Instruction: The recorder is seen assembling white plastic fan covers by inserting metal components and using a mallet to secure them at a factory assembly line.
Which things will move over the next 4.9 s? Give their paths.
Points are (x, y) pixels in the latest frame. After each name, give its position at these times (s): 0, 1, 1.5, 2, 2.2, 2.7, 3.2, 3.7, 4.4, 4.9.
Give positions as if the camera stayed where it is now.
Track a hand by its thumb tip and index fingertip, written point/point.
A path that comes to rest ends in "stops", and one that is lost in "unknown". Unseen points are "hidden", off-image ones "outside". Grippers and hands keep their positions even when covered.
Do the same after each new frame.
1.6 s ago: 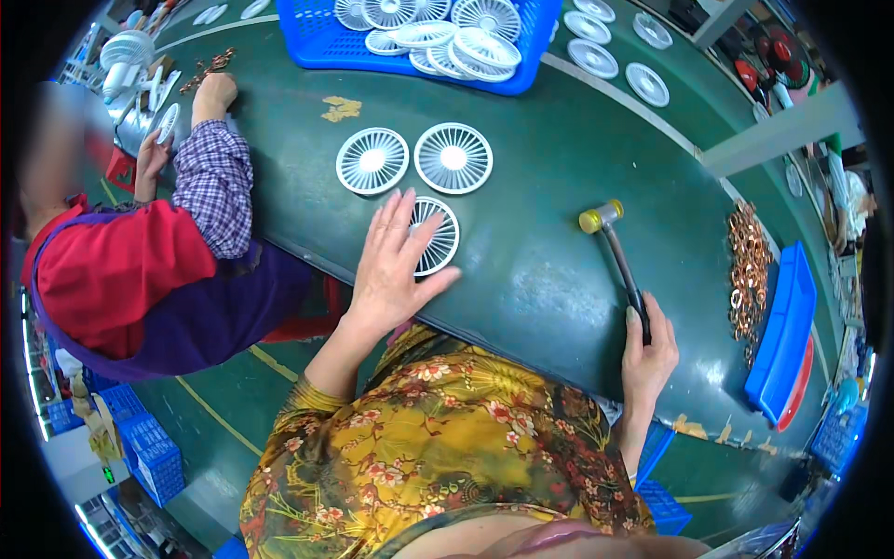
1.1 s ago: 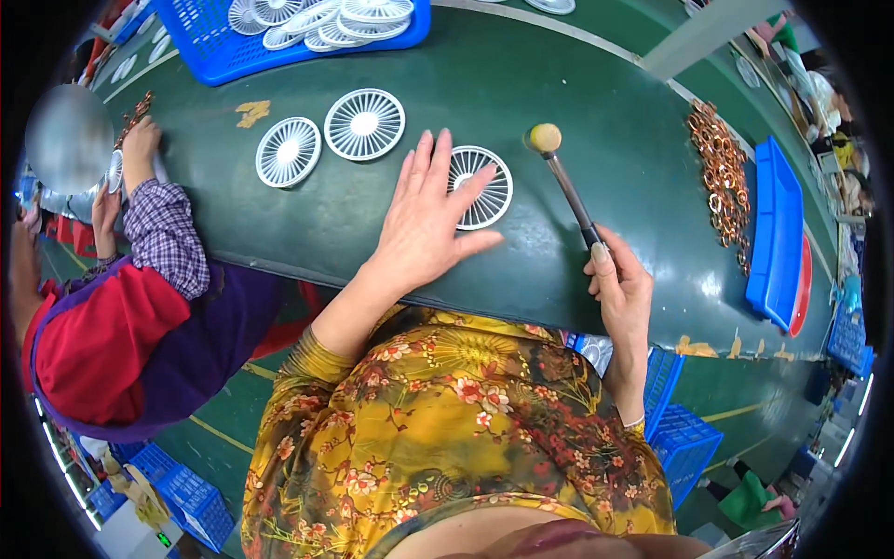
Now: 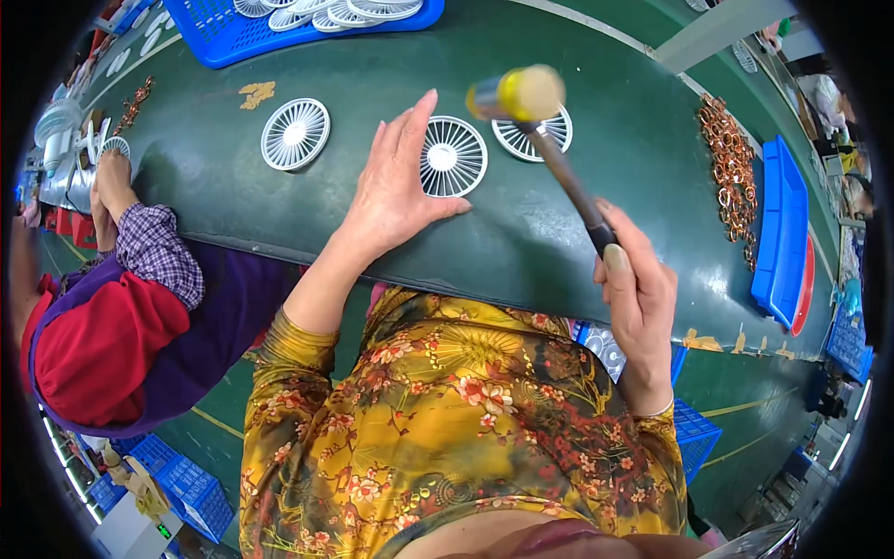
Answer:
yellow-headed mallet: (566, 175) (456, 185) (656, 239) (650, 131) (653, 108) stops
small blue perforated basket: (304, 20) (304, 20) (304, 20) (304, 20) (304, 20) outside outside outside (736, 137) (687, 128)
white round fan cover: (444, 157) (483, 87) (496, 97) outside outside outside outside outside hidden hidden
white round fan cover: (295, 134) (412, 156) (535, 167) outside outside outside outside outside outside hidden
white round fan cover: hidden hidden hidden (268, 129) (268, 129) (275, 141) (285, 135) (289, 141) (289, 138) (336, 121)
left hand: (460, 202)/(434, 92) (432, 198)/(370, 95) (548, 204)/(567, 140) (566, 79)/(577, 39) (431, 93)/(421, 40) (355, 155)/(333, 121) (375, 148)/(355, 114) (377, 151)/(365, 119) (366, 164)/(335, 122) (331, 137)/(322, 115)
right hand: (595, 250)/(594, 210) (529, 227)/(524, 196) (688, 286)/(696, 260) (665, 182)/(676, 153) (647, 186)/(659, 153) outside outside outside (716, 314)/(728, 293) (646, 256)/(647, 231)

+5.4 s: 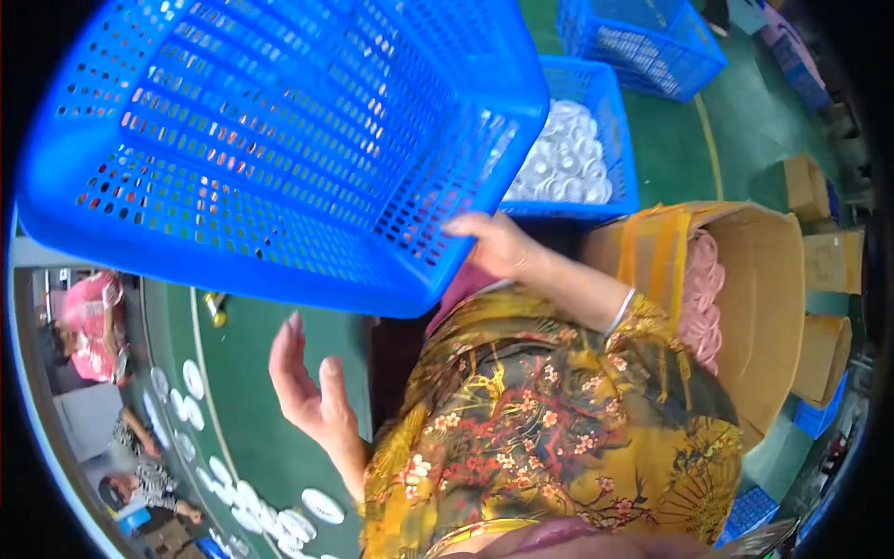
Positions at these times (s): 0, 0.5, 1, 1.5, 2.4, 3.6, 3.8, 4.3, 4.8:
small blue perforated basket: (286, 147) (524, 33) (489, 75) (461, 112) (477, 109) (469, 117) stops
left hand: (332, 356)/(286, 329) (475, 138)/(469, 74) (474, 147)/(442, 124) (456, 136)/(416, 140) (476, 131)/(468, 137) (453, 152)/(439, 120) (448, 152)/(437, 120) (446, 151)/(435, 121) (433, 158)/(424, 132)
right hand: (448, 227)/(422, 202) (486, 158)/(479, 183) (464, 132)/(453, 134) (461, 148)/(458, 151) (489, 141)/(485, 142) (547, 160)/(567, 168) (529, 153)/(550, 165) (574, 104)/(581, 108) (569, 112)/(570, 123)

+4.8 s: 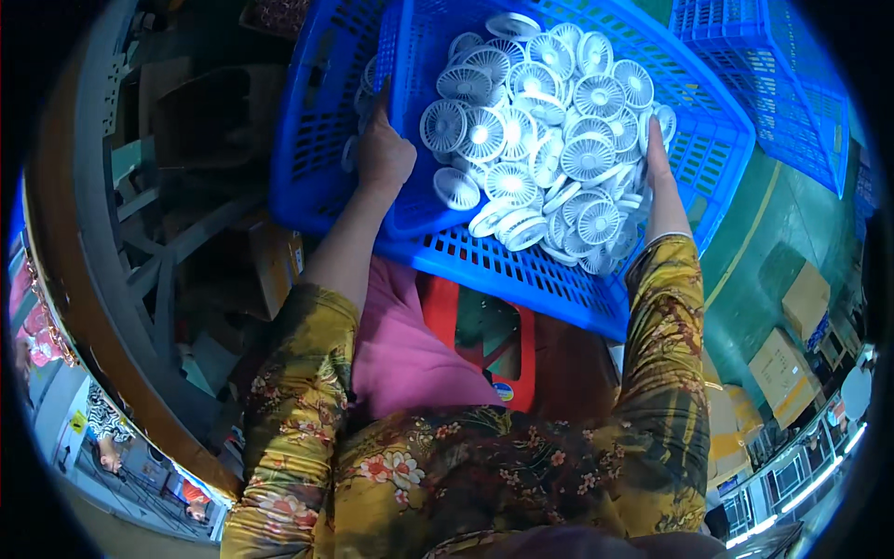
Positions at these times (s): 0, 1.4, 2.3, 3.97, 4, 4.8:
small blue perforated basket: (461, 112) (472, 112) (493, 103) (490, 137) (483, 137) (695, 276)
left hand: (396, 134)/(392, 79) (404, 129)/(396, 85) (397, 125)/(387, 82) (452, 205)/(456, 190) (454, 210)/(461, 195) (586, 221)/(598, 186)
right hand: (657, 117)/(646, 118) (597, 202)/(607, 220) (663, 85)/(663, 94) (546, 227)/(546, 210) (548, 232)/(548, 213) (689, 356)/(692, 320)

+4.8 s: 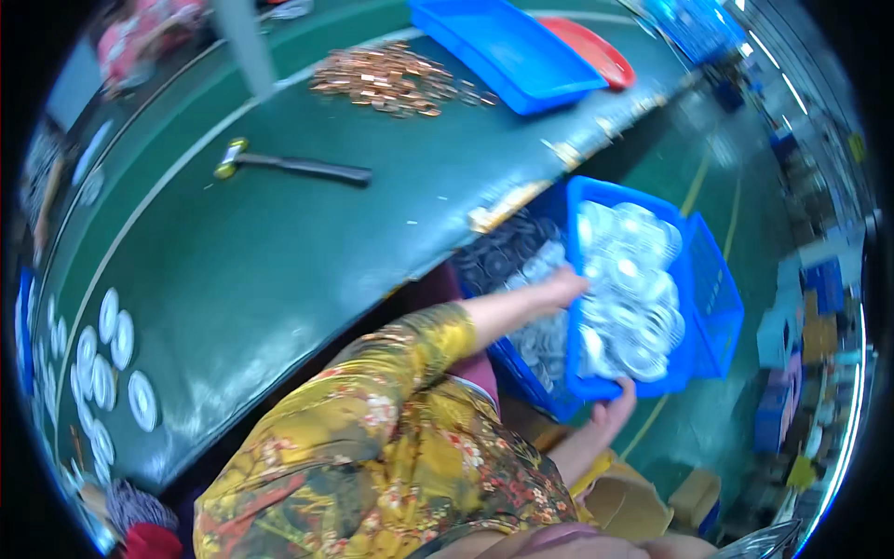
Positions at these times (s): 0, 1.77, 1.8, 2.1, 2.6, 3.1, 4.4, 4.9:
yellow-headed mallet: (291, 165) (291, 165) (291, 165) (291, 165) (334, 138) (371, 125) stops
small blue perforated basket: (629, 286) (138, 176) (137, 176) (147, 167) (164, 159) (175, 156) (176, 149) (187, 161)
left hand: (592, 294)/(594, 294) (161, 272)/(141, 266) (161, 275)/(140, 272) (143, 288)/(127, 288) (152, 232)/(131, 220) (112, 222)/(96, 246) (124, 200)/(119, 227) (123, 251)/(125, 251)
right hand: (620, 382)/(619, 373) (265, 91)/(264, 94) (267, 90)/(266, 94) (275, 79)/(274, 84) (336, 131)/(343, 113) (287, 78)/(299, 94) (292, 84)/(292, 85) (294, 91)/(293, 91)

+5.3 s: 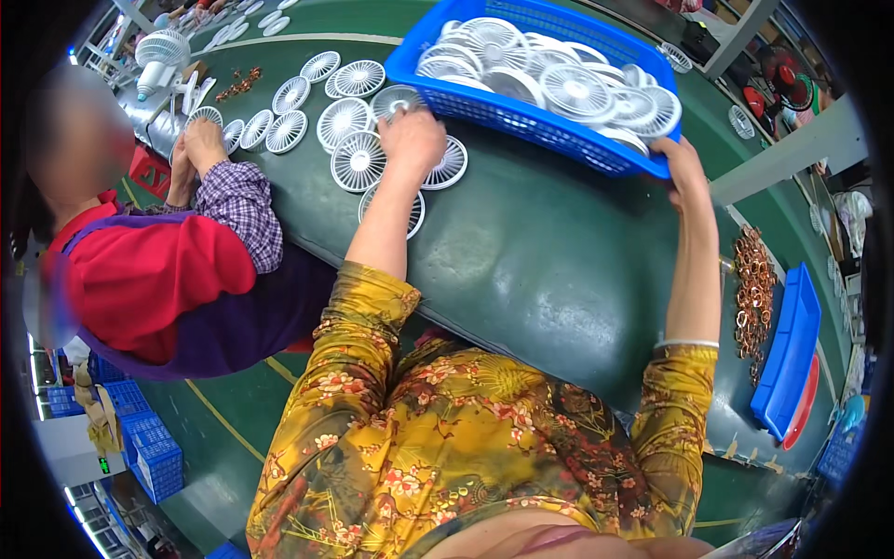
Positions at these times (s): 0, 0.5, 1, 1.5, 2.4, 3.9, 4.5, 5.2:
yellow-headed mallet: (725, 273) (725, 273) (725, 273) (725, 273) (745, 334) (653, 324) (602, 306) (599, 271)
small blue perforated basket: (542, 84) (529, 70) outside stops
white round fan cover: (391, 212) (391, 212) (391, 212) (391, 212) (391, 212) (391, 212) (463, 194) (651, 99)
white round fan cover: hidden hidden hidden (528, 241) (600, 280) (656, 240) stops
white round fan cover: (441, 161) (441, 161) (441, 161) (441, 161) (441, 161) (555, 235) (589, 69) (589, 69)
white round fan cover: (359, 161) (359, 161) (359, 161) (359, 161) (359, 161) (359, 161) (359, 161) (397, 135)
white round fan cover: (398, 106) (410, 133) (417, 137) (426, 142) stops
left hand: (435, 125)/(419, 116) (454, 131)/(429, 135) (520, 351)/(546, 312) (472, 501)/(469, 502) (606, 322)/(621, 282) (558, 270)/(559, 192) (491, 235)/(490, 191) (437, 153)/(390, 109)
right hand: (651, 141)/(648, 134) (652, 135)/(632, 131) (759, 292)/(765, 293) (758, 304)/(760, 297) (732, 352)/(736, 350) (660, 365)/(664, 338) (626, 349)/(628, 319) (624, 327)/(624, 295)

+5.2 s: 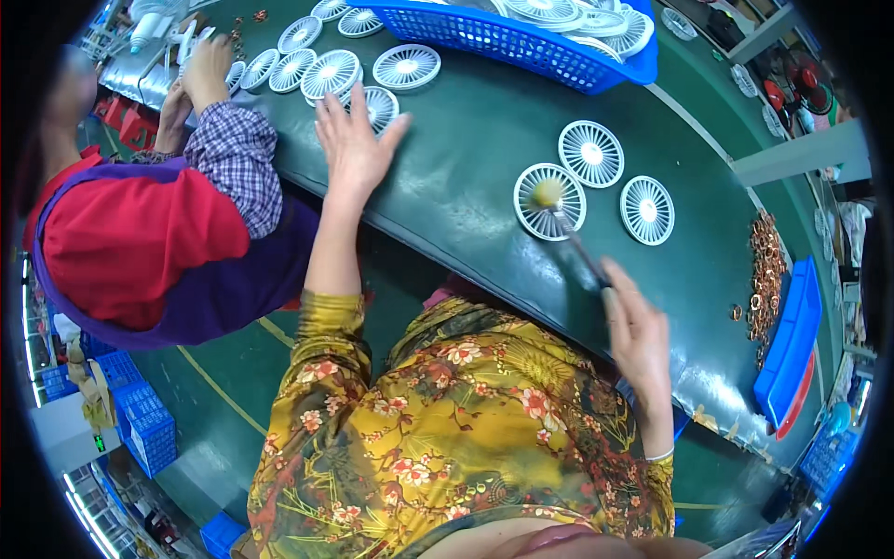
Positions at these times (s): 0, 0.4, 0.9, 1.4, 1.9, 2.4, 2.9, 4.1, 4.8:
yellow-headed mallet: (576, 240) (584, 140) (584, 131) (610, 148) (638, 97) (512, 128) (495, 103) (675, 90) (673, 143)
white round fan cover: (370, 110) (464, 140) (591, 83) (591, 83) (591, 83) (591, 83) (591, 83) hidden hidden
white round fan cover: hidden hidden (382, 12) (385, 14) (490, 88) (492, 87) (492, 87) hidden hidden
white round fan cover: (407, 66) (407, 66) (407, 66) (407, 66) (407, 66) (390, 39) (465, 103) outside hidden
copper metal ring: (735, 312) (735, 312) (735, 312) (735, 312) (735, 312) (735, 312) (735, 312) (735, 312) (666, 232)
left hand: (412, 126)/(363, 85) (483, 178)/(462, 102) (462, 67)/(434, 19) (403, 31)/(385, 11) (499, 131)/(490, 96) (416, 36)/(391, 10) (472, 115)/(437, 34) (619, 30)/(617, 3) outside
right hand: (606, 298)/(605, 266) (610, 211)/(608, 177) (615, 177)/(615, 156) (636, 194)/(640, 177) (654, 167)/(654, 140) (560, 170)/(557, 144) (547, 143)/(544, 118) (675, 128)/(690, 137) (676, 199)/(680, 201)

